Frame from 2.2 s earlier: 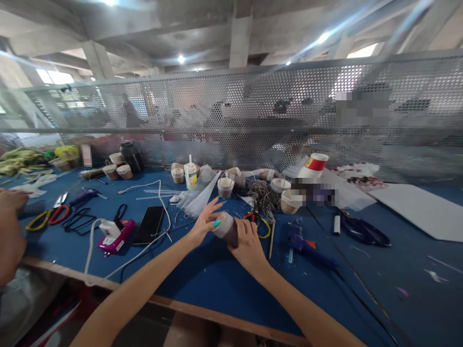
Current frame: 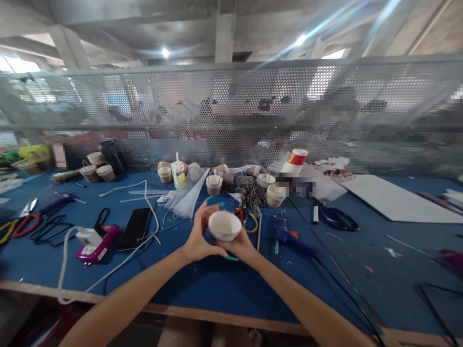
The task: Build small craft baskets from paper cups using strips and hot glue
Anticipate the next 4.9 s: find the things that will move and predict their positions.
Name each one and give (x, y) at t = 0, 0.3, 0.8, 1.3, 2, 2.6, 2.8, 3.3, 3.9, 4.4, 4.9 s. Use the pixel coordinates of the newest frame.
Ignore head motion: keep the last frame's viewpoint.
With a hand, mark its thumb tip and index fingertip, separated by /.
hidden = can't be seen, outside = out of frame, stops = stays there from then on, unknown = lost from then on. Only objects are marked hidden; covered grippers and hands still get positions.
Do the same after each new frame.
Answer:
brown wrapped paper cup: (224, 228) (224, 217) (202, 207) (212, 211) (214, 209) stops
left hand: (248, 253)/(230, 202) (249, 240)/(238, 205) (221, 206)/(209, 190) (235, 216)/(227, 196) (240, 231)/(236, 231) (219, 207)/(221, 207) (219, 206)/(217, 191) (219, 216)/(218, 200) (242, 230)/(238, 217) (228, 214)/(230, 224) (220, 217)/(216, 212)

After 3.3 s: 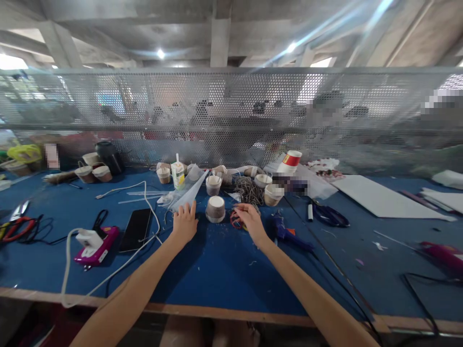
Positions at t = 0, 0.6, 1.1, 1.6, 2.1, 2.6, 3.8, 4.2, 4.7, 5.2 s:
brown wrapped paper cup: (216, 209) (216, 209) (216, 209) (214, 207) (218, 220) (227, 230) (217, 224) (216, 227) (220, 225) (220, 225)
thin translucent white strip: hidden hidden hidden hidden hidden hidden (198, 198) (206, 201) (207, 192) (225, 201)
left hand: (219, 216)/(218, 200) (243, 229)/(239, 216) (229, 213)/(231, 224) (220, 217)/(216, 212) (212, 214)/(215, 211) (220, 203)/(222, 202) (211, 200)/(212, 203) (217, 197)/(221, 202) (217, 195)/(215, 182) (251, 198)/(244, 208)
right hand: (259, 209)/(260, 205) (262, 204)/(256, 204) (258, 205)/(257, 206) (234, 207)/(252, 183) (243, 219)/(241, 204) (254, 244)/(254, 220) (234, 228)/(232, 222) (245, 214)/(242, 218) (257, 206)/(265, 212) (251, 206)/(258, 209)

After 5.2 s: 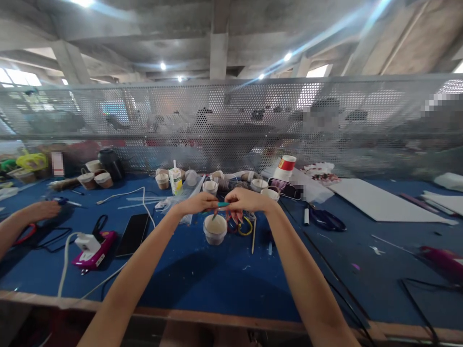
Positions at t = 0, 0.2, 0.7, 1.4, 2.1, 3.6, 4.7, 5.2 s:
thin translucent white strip: (220, 205) (222, 200) (222, 192) (224, 189) (212, 205) (214, 185) stops
right hand: (244, 210)/(251, 213) (245, 204)/(249, 209) (250, 192)/(254, 202) (253, 184)/(257, 195) (242, 194)/(248, 198) (241, 183)/(242, 192) (238, 188)/(241, 197) (242, 188)/(245, 197)

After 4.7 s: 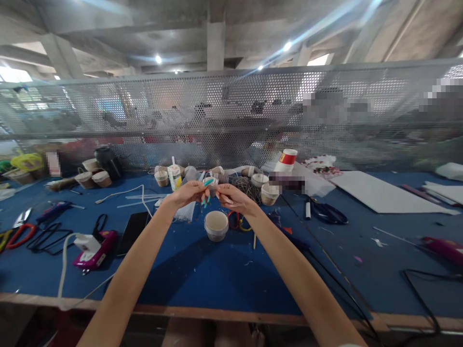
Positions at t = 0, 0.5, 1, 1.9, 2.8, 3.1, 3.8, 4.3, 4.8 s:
thin translucent white strip: (213, 185) (214, 186) (216, 187) (217, 184) (219, 175) (217, 185) (219, 187) (215, 186) (216, 177)
left hand: (231, 182)/(230, 192) (234, 183)/(234, 194) (236, 184)/(236, 195) (238, 187)/(236, 191) (236, 187)/(232, 190) (235, 190)/(235, 193) (239, 191)/(235, 198) (236, 184)/(235, 190) (231, 181)/(233, 183)
right hand: (238, 185)/(241, 193) (243, 184)/(246, 193) (243, 183)/(246, 190) (244, 179)/(248, 188) (249, 176)/(256, 184) (242, 177)/(247, 189) (241, 180)/(247, 189) (238, 182)/(240, 192) (243, 172)/(249, 186)

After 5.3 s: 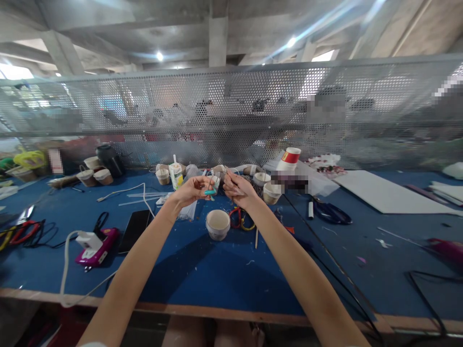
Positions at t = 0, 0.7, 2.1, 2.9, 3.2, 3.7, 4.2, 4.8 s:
thin translucent white strip: (221, 168) (217, 165) (213, 186) (216, 190) (216, 190) (220, 181) (226, 186) (214, 200)
left hand: (232, 191)/(235, 183) (230, 187)/(228, 179) (230, 179)/(234, 179) (235, 181)/(239, 177) (233, 181)/(238, 180) (231, 188)/(237, 180) (238, 200)/(240, 195) (232, 210)/(232, 212)
right hand: (249, 167)/(255, 179) (252, 175)/(250, 175) (242, 192)/(241, 193) (240, 192)/(240, 199) (240, 193)/(241, 199) (249, 184)/(248, 191) (261, 190)/(258, 194) (247, 204)/(244, 210)

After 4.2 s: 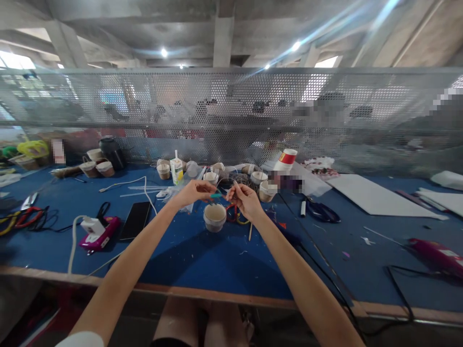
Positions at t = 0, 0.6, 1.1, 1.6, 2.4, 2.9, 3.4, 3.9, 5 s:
thin translucent white strip: (226, 180) (214, 194) (218, 199) (219, 201) (220, 202) (224, 193) (223, 192) (221, 200) (221, 204)
left hand: (237, 194)/(238, 190) (231, 204)/(230, 206) (231, 206)/(230, 212) (232, 208)/(231, 214) (231, 206)/(231, 212) (232, 206)/(234, 207) (230, 198)/(227, 209) (232, 200)/(229, 211) (233, 202)/(230, 215)
right hand: (259, 185)/(256, 189) (245, 198)/(242, 204) (248, 200)/(248, 210) (250, 202)/(249, 211) (249, 203)/(248, 212) (255, 196)/(250, 204) (255, 196)/(251, 204) (252, 202)/(250, 211) (244, 205)/(251, 219)

